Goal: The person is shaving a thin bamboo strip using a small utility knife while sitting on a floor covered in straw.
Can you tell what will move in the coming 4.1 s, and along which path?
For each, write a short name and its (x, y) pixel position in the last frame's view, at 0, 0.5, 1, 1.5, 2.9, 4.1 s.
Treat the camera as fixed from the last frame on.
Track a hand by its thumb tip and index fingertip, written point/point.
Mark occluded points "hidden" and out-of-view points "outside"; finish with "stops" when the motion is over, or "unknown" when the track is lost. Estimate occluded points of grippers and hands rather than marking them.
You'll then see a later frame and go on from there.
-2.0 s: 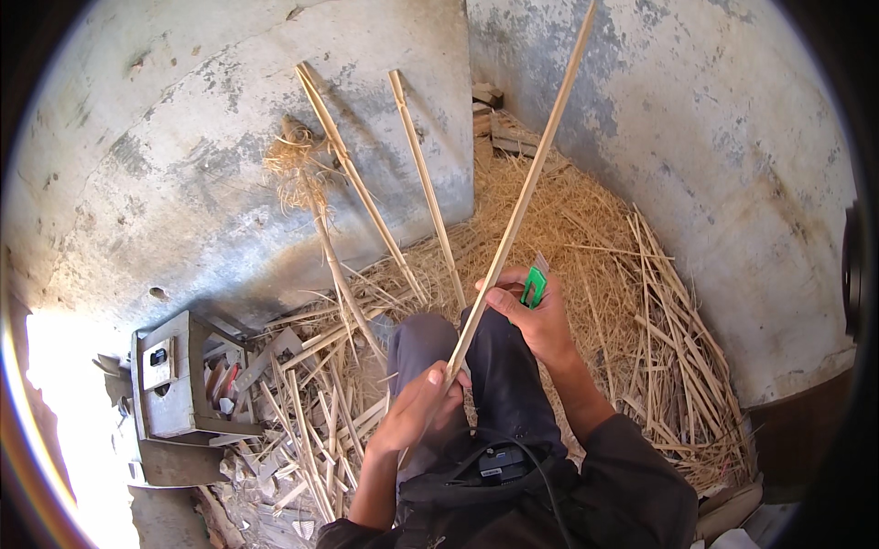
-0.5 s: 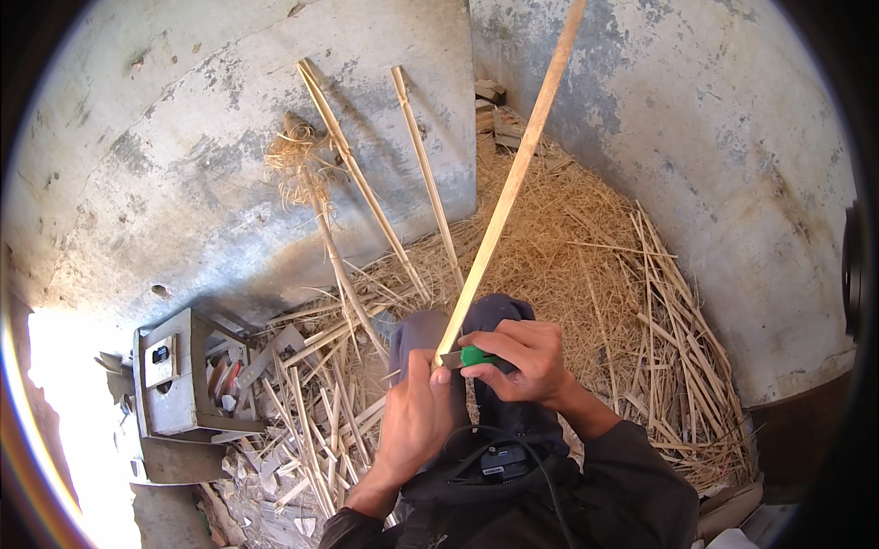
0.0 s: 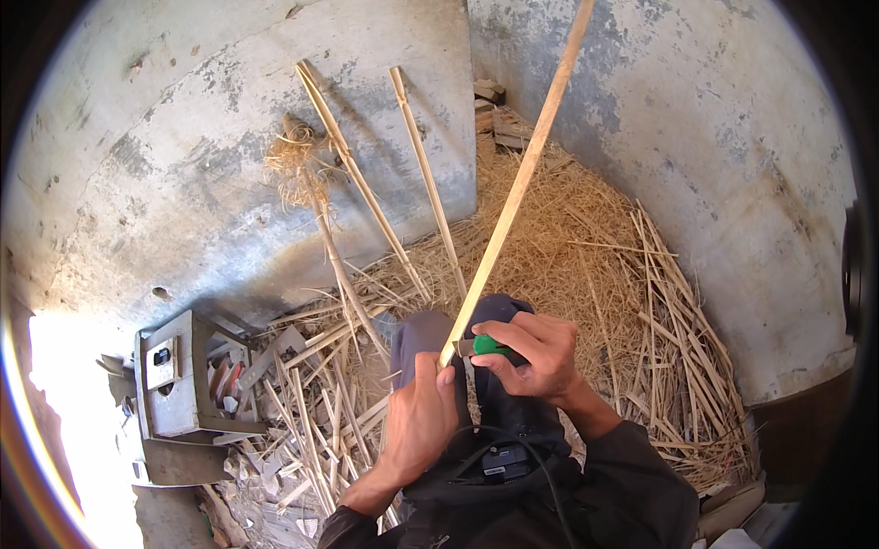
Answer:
long bamboo strip: (511, 209) (514, 217) (537, 262) (523, 242) (504, 263) (449, 270)
green utility knife: (488, 346) (489, 348) (581, 265) (549, 272) (536, 277) (559, 217)
long thin bamboo sliver: hidden hidden hidden (508, 346) (478, 375) (530, 421)
left hand: (445, 367)/(439, 367) (446, 376)/(437, 368) (460, 398)/(452, 395) (441, 383)/(435, 364) (444, 357)/(443, 365) (404, 368)/(441, 392)
right hand: (471, 358)/(481, 329) (471, 358)/(482, 330) (561, 256)/(571, 246) (530, 274)/(541, 257) (514, 286)/(529, 267) (536, 227)/(539, 211)

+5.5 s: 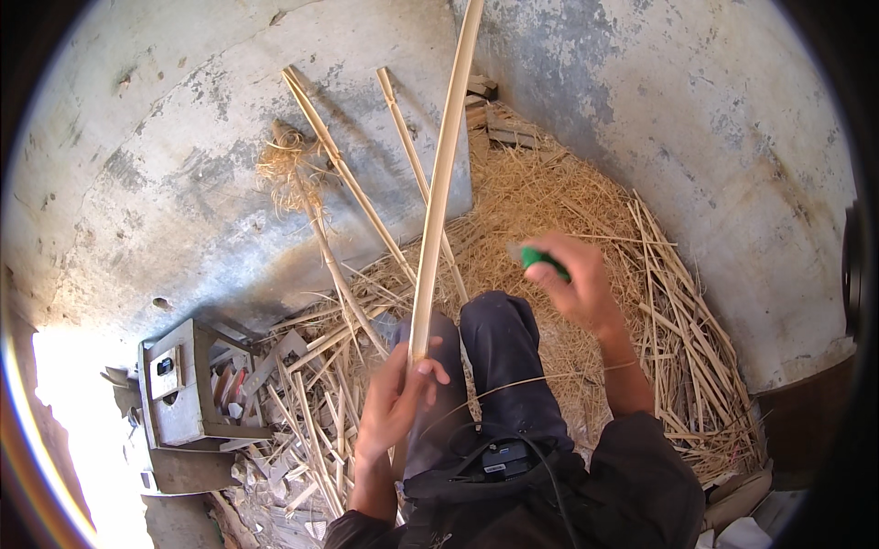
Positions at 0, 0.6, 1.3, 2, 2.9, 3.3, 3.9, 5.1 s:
long bamboo strip: (434, 226) (463, 207) (480, 210) (482, 217) (484, 224) (487, 233) (485, 272) (373, 265)
green utility knife: (540, 259) (474, 339) (475, 336) (478, 328) (482, 316) (489, 310) (570, 211) (500, 404)
long thin bamboo sliver: (538, 379) (538, 379) (538, 379) (538, 379) (538, 379) (538, 379) (538, 379) (538, 428)
left hand: (426, 361)/(435, 341) (439, 355)/(448, 354) (446, 361)/(451, 361) (444, 366)/(446, 371) (435, 378)/(439, 374) (436, 383)/(437, 384) (432, 407)/(430, 408) (393, 402)/(384, 402)
right hand: (526, 264)/(525, 245) (466, 359)/(468, 325) (465, 350)/(472, 320) (463, 343)/(478, 315) (467, 331)/(481, 303) (473, 322)/(487, 297) (555, 220)/(545, 210) (501, 417)/(499, 413)

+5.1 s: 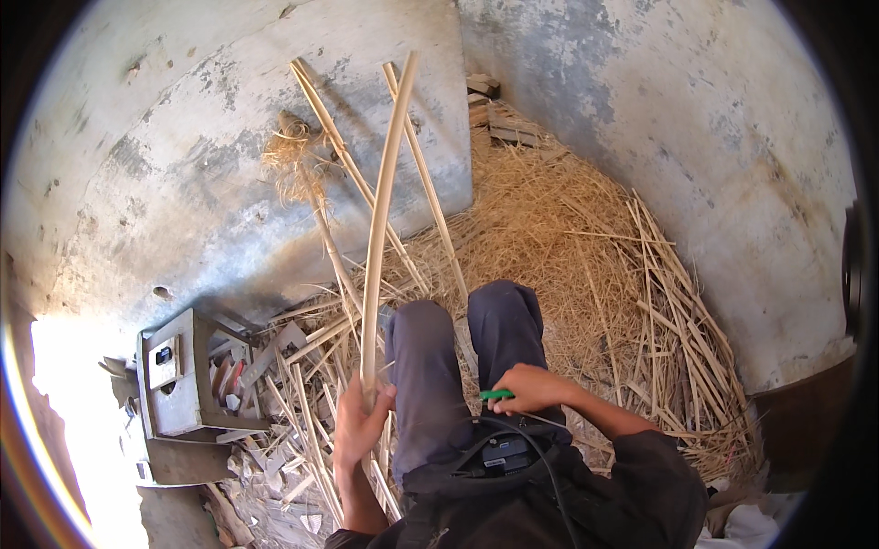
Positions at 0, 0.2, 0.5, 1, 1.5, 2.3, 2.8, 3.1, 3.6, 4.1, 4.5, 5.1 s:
long bamboo strip: (375, 254) (358, 239) (407, 232) (513, 228) (510, 223) (498, 214) stops
green utility knife: (497, 395) (536, 316) (627, 225) (538, 294) (518, 305) (476, 338) stops
left hand: (392, 390)/(383, 390) (378, 383)/(380, 389) (392, 367)/(411, 380) (456, 366)/(470, 371) (457, 354)/(475, 344) (450, 357)/(461, 331) (457, 370)/(461, 331) (456, 367)/(465, 337) (461, 366)/(468, 341) (457, 368)/(464, 349) (456, 367)/(461, 355) (454, 368)/(454, 360)
right hand: (499, 408)/(497, 404) (518, 324)/(515, 320) (604, 222)/(622, 196) (483, 303)/(478, 283) (496, 314)/(500, 289) (462, 354)/(470, 322) (461, 365)/(463, 324) (461, 364)/(463, 322) stops

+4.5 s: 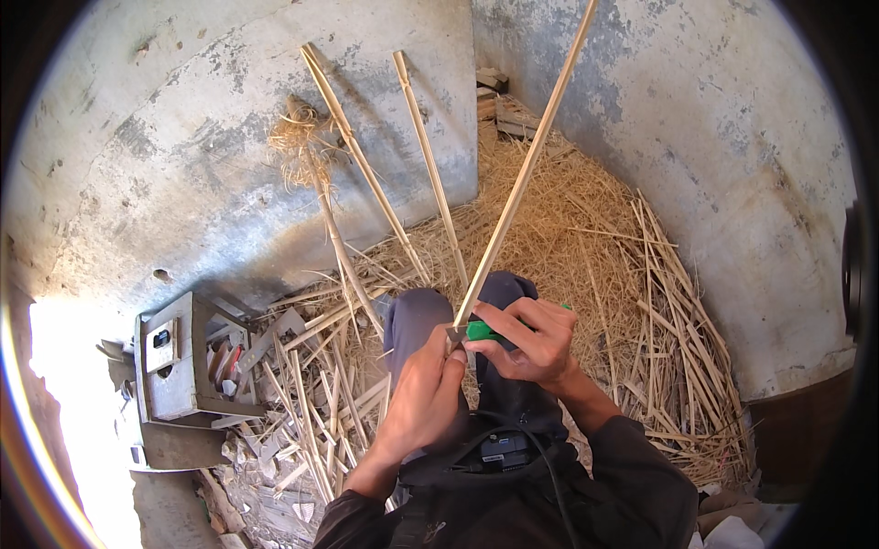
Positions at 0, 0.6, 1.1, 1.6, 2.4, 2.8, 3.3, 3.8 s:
long bamboo strip: (510, 206) (508, 209) (503, 209) (515, 213) (497, 210) (513, 213) (526, 222) (524, 226)
green utility knife: (481, 331) (479, 332) (487, 320) (495, 307) (513, 297) (496, 310) (527, 285) (529, 283)
left hand: (458, 355)/(463, 343) (456, 356)/(456, 348) (450, 357)/(450, 349) (455, 363)/(464, 354) (439, 349)/(463, 333) (447, 350)/(469, 334) (451, 360)/(469, 343) (447, 364)/(461, 360)

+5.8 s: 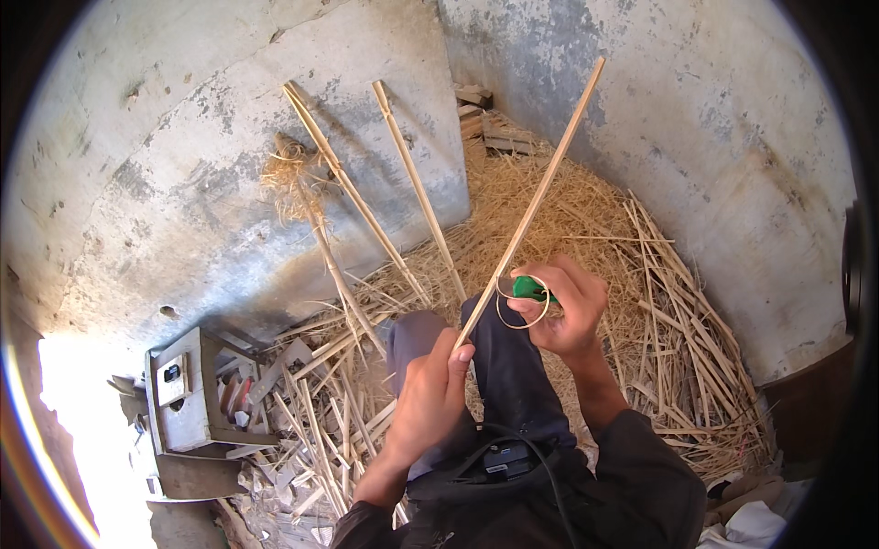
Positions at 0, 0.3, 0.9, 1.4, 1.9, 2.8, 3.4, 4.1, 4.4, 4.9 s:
long bamboo strip: (504, 261) (495, 274) (476, 323) (423, 292) (484, 276) (468, 232) (469, 230) (471, 235) (475, 242) (478, 268)
green utility knife: (529, 287) (529, 284) (621, 204) (589, 248) (529, 277) (495, 318) (478, 330) (484, 326) (486, 324) (508, 287)
left hand: (467, 344)/(461, 356) (461, 352)/(454, 364) (443, 391)/(441, 400) (402, 365)/(426, 382) (446, 350)/(473, 376) (433, 353)/(452, 361) (428, 350)/(449, 377) (430, 361)/(437, 395) (429, 368)/(436, 403) (428, 386)/(428, 422)
right hand: (503, 299)/(521, 272) (506, 293)/(523, 269) (600, 191)/(604, 187) (575, 264)/(593, 250) (480, 291)/(471, 282) (479, 332)/(484, 304) (461, 347)/(471, 314) (464, 341)/(477, 308) (468, 338)/(479, 307) (486, 302)/(497, 276)

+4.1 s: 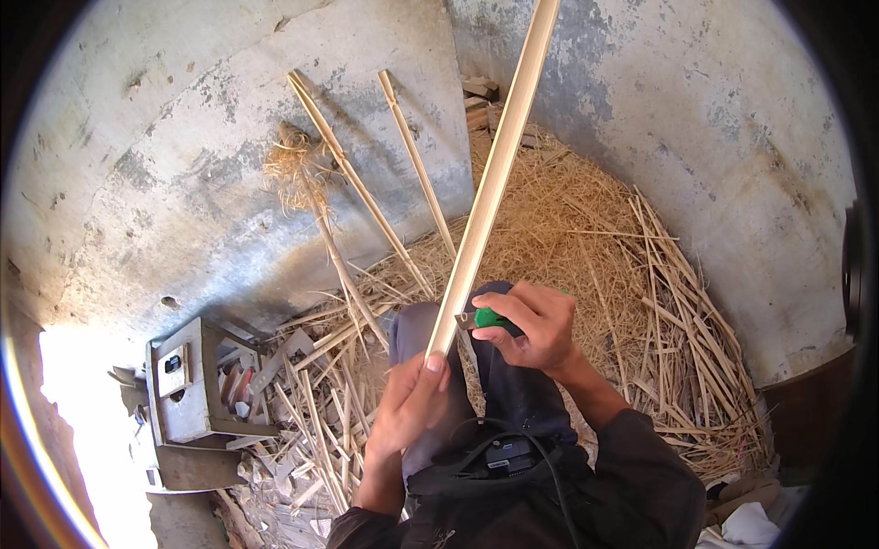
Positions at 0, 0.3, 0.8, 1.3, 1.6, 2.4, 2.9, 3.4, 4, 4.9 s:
long bamboo strip: (478, 226) (481, 233) (484, 260) (477, 292) (466, 315) (479, 256) (503, 242) (503, 216) stops
green utility knife: (489, 318) (492, 317) (515, 280) (544, 220) (586, 168) (532, 251) (550, 248) (488, 315) (480, 325) (492, 313)
left hand: (434, 354)/(440, 388) (433, 361)/(439, 397) (431, 379)/(431, 416) (428, 399)/(425, 429) (420, 408)/(418, 433) (436, 356)/(453, 372) (438, 355)/(459, 348) (440, 350)/(458, 330) (446, 350)/(451, 317) (449, 349)/(451, 320)
right hand: (469, 333)/(483, 300) (473, 331)/(484, 300) (492, 294)/(503, 268) (522, 221)/(528, 209) (570, 156)/(568, 157) (490, 255)/(483, 248) (507, 247)/(503, 234) (468, 332)/(482, 304) (463, 343)/(473, 309) (475, 326)/(484, 297)

